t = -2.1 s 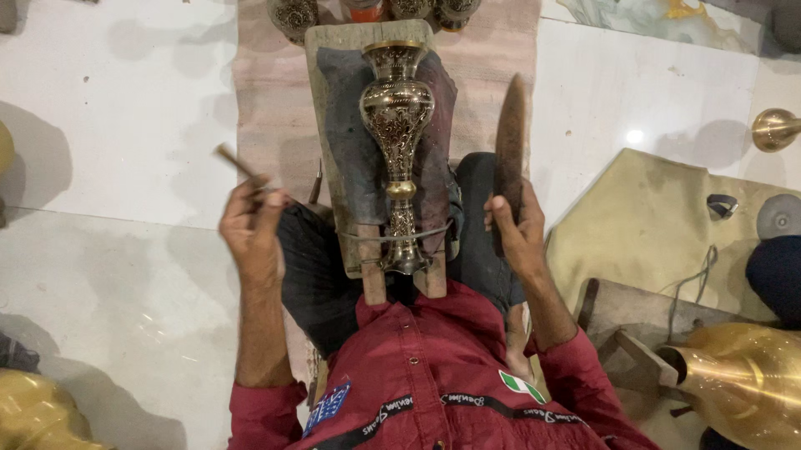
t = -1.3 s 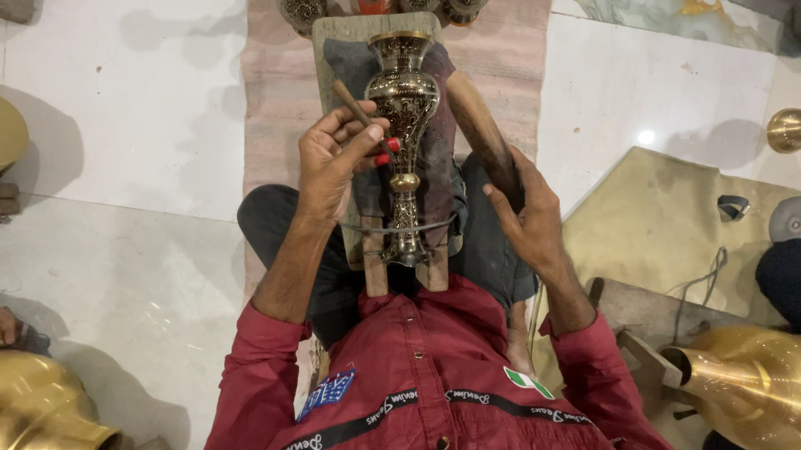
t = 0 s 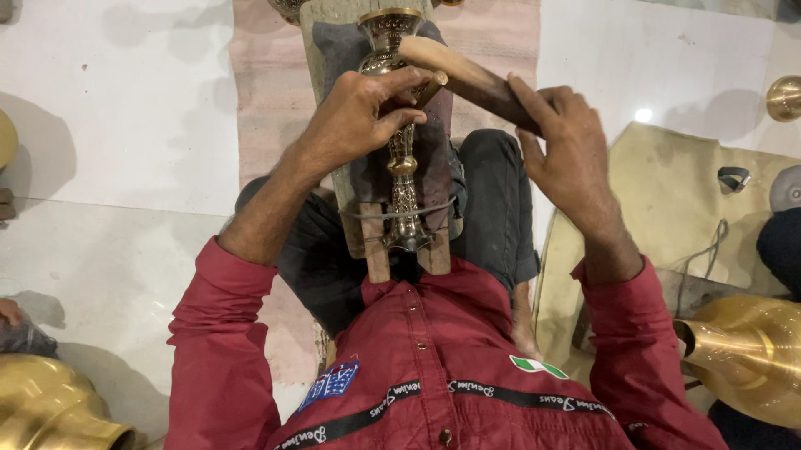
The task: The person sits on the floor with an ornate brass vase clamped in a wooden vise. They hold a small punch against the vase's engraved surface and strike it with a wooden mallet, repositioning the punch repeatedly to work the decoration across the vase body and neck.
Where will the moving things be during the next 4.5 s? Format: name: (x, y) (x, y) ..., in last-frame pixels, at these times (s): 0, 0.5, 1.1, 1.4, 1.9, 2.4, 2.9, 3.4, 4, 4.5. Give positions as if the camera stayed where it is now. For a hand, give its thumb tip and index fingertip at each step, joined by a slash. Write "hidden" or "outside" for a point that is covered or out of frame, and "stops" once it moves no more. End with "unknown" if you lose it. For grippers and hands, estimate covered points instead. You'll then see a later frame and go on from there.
small metal punch: (427, 91) (431, 93) (433, 94) (433, 94) (435, 96) (433, 94) (437, 93) stops
flat wooden mallet stick: (476, 84) (538, 63) (503, 61) (535, 72) (485, 75) (508, 69) (507, 70) (503, 74) (559, 70) (580, 78)
left hand: (418, 117)/(431, 75) (415, 112)/(438, 74) (423, 115)/(436, 75) (420, 118)/(441, 80) (425, 115)/(440, 73) (417, 110)/(441, 72) (423, 112)/(442, 72) (423, 112)/(443, 75) (416, 108)/(450, 74) (424, 111)/(452, 74)
right hand: (524, 132)/(516, 80) (522, 114)/(557, 41) (532, 115)/(538, 56) (527, 115)/(555, 57) (509, 134)/(514, 76) (531, 122)/(539, 63) (532, 125)/(540, 69) (530, 131)/(535, 78) (521, 128)/(571, 78) (527, 130)/(591, 79)

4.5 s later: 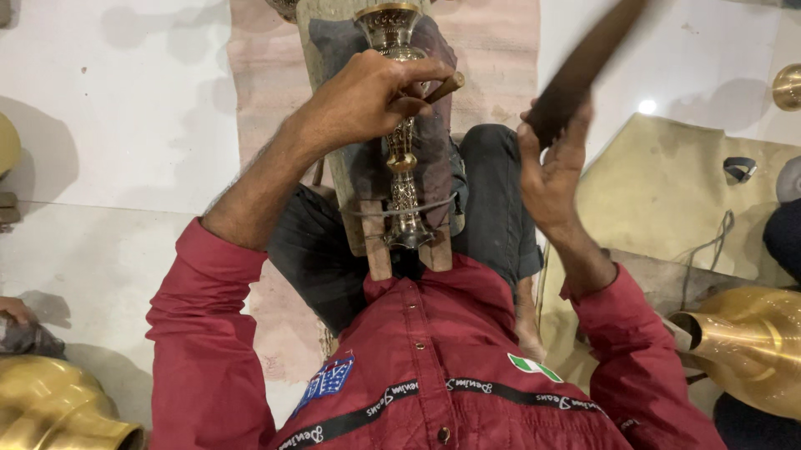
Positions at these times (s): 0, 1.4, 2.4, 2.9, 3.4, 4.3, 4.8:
small metal punch: (442, 91) (423, 74) (419, 100) (420, 101) (419, 103) (384, 113) (385, 114)
flat wooden mallet stick: (581, 70) (496, 80) (529, 56) (466, 75) (472, 77) (474, 83) (479, 42)
left hand: (424, 106)/(451, 68) (415, 95)/(434, 55) (413, 125)/(426, 81) (410, 124)/(426, 79) (408, 125)/(424, 90) (395, 127)/(382, 97) (395, 128)/(382, 96)
right hand: (528, 124)/(592, 70) (513, 138)/(529, 80) (520, 106)/(542, 39) (522, 112)/(497, 67) (521, 111)/(501, 69) (514, 107)/(484, 70) (504, 88)/(492, 12)

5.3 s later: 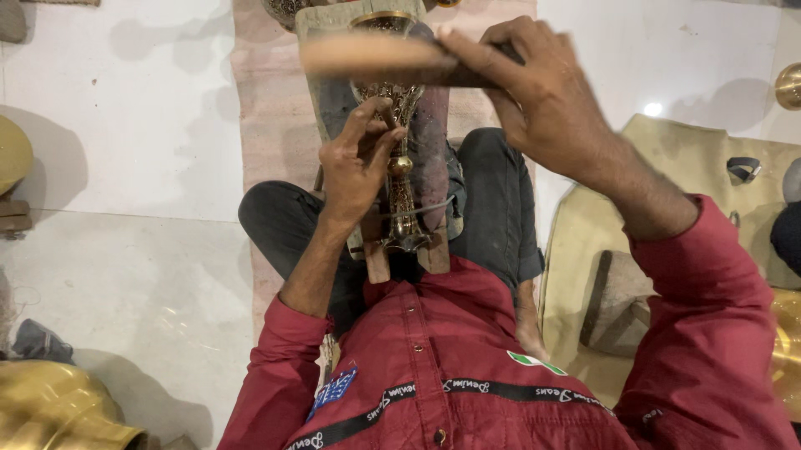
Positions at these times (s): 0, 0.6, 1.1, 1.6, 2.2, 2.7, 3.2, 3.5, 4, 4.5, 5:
small metal punch: (388, 117) (393, 117) (335, 91) (334, 53) outside (362, 3) (376, 4) (391, 3) (357, 2) (387, 29) (399, 34)
flat wooden mallet stick: (425, 61) (466, 72) (463, 84) (477, 73) (429, 27) (450, 43) (454, 46) (456, 50) (448, 45) (504, 51) (528, 50)
left hand: (397, 135)/(385, 104) (403, 130)/(392, 116) (353, 106)/(325, 67) (351, 70)/(328, 32) (359, 9)/outside (375, 11)/outside (389, 19)/outside (403, 15)/outside (375, 18)/outside (400, 57)/(383, 4) (410, 59)/(397, 7)
right hand: (490, 77)/(453, 44) (514, 75)/(454, 54) (509, 110)/(483, 69) (501, 131)/(508, 76) (401, 74)/(425, 70) (415, 78)/(423, 59) (423, 83)/(430, 75) (430, 83)/(429, 81) (421, 83)/(426, 80) (490, 81)/(507, 30) (537, 61)/(517, 29)

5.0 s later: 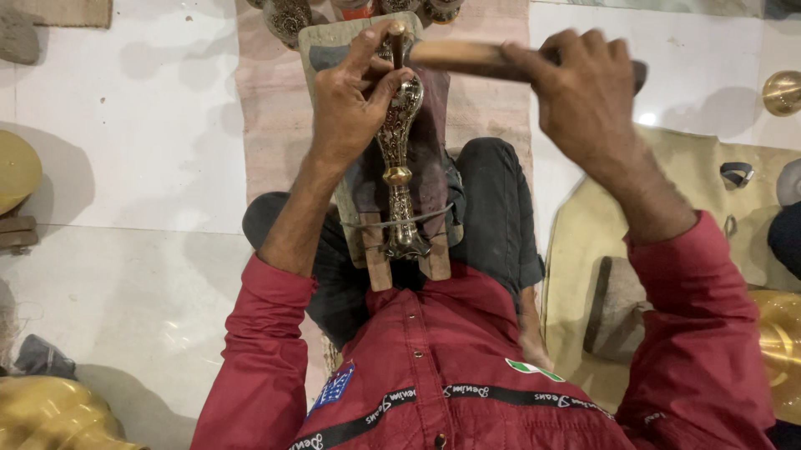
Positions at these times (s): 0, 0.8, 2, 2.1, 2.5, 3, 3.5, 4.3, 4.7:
small metal punch: (398, 50) (402, 46) (399, 43) (400, 40) (404, 39) (408, 40) (415, 40) stops
flat wooden mallet stick: (523, 64) (523, 18) (526, 6) (556, 8) (560, 12) (533, 11) (562, 16) (554, 17) (522, 17)
left hand: (409, 74)/(397, 25) (410, 71)/(401, 24) (410, 70)/(394, 18) (410, 68)/(399, 18) (410, 70)/(402, 16) (407, 67)/(408, 15) (410, 70)/(408, 16) (412, 75)/(417, 19) (413, 76)/(421, 19)
right hand: (532, 74)/(511, 44) (565, 45)/(544, 9) (565, 23)/outside (557, 29)/outside (542, 31)/outside (565, 28)/outside (546, 43)/outside (549, 50)/outside (559, 54)/outside

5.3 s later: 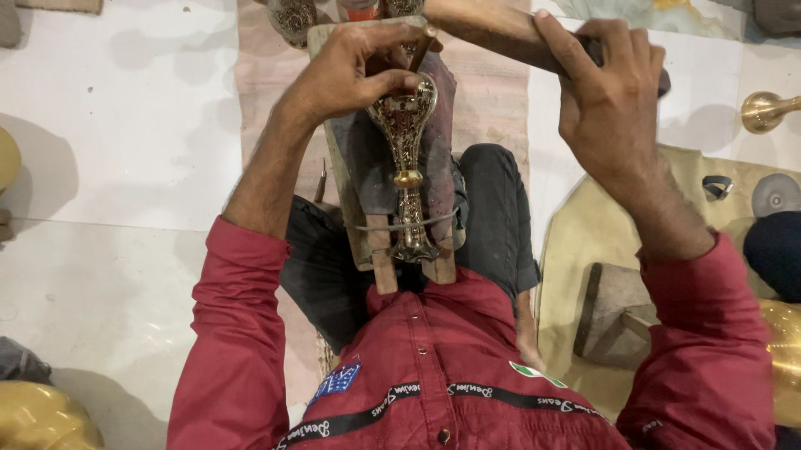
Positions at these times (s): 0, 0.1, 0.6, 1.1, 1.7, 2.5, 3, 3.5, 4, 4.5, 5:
small metal punch: (421, 50) (415, 49) (387, 68) (383, 72) (386, 74) (389, 67) (396, 61) (400, 63) (403, 60) (385, 78) (380, 80)
flat wooden mallet stick: (536, 41) (534, 56) (505, 71) (543, 46) (480, 17) (508, 9) (535, 9) (520, 11) (525, 13) (524, 55) (487, 4)
left hand: (415, 83)/(427, 34) (410, 81)/(424, 37) (399, 87)/(389, 49) (398, 91)/(376, 55) (396, 86)/(374, 49) (401, 81)/(388, 43) (402, 86)/(392, 43) (408, 83)/(400, 43) (407, 81)/(407, 45) (398, 94)/(386, 59) (397, 95)/(374, 63)
right hand: (570, 79)/(549, 30) (558, 82)/(543, 38) (541, 107)/(524, 60) (555, 53)/(522, 37) (555, 18)/(521, 9) (563, 26)/(518, 2) (554, 34)/outside (566, 26)/outside (541, 40)/outside (554, 65)/(508, 37) (537, 18)/(499, 1)

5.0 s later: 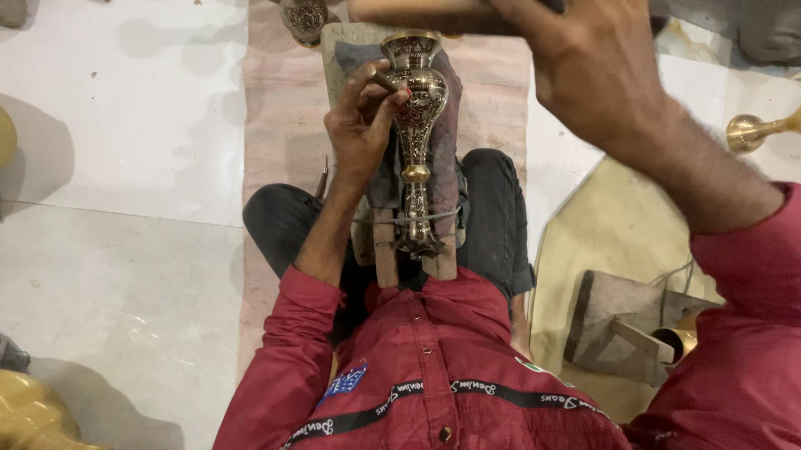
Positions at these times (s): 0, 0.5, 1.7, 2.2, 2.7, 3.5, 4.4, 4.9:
small metal punch: (386, 82) (389, 80) (396, 78) (399, 79) (399, 74) (404, 78) (369, 62) (395, 75)
flat wooden mallet stick: (494, 13) (467, 23) (494, 25) (493, 27) (496, 24) (525, 31) (521, 60) (497, 105)
left hand: (401, 98)/(380, 65) (403, 96)/(387, 61) (405, 96)/(396, 61) (408, 97)/(402, 65) (405, 94)/(401, 59) (409, 94)/(408, 67) (385, 77)/(368, 40) (407, 95)/(403, 60)
right hand: (542, 30)/(506, 10) (536, 34)/(474, 13) (554, 46)/(496, 16) (560, 41)/(495, 16) (552, 39)/(499, 10) (568, 49)/(504, 11) (552, 102)/(544, 49) (520, 146)/(513, 98)

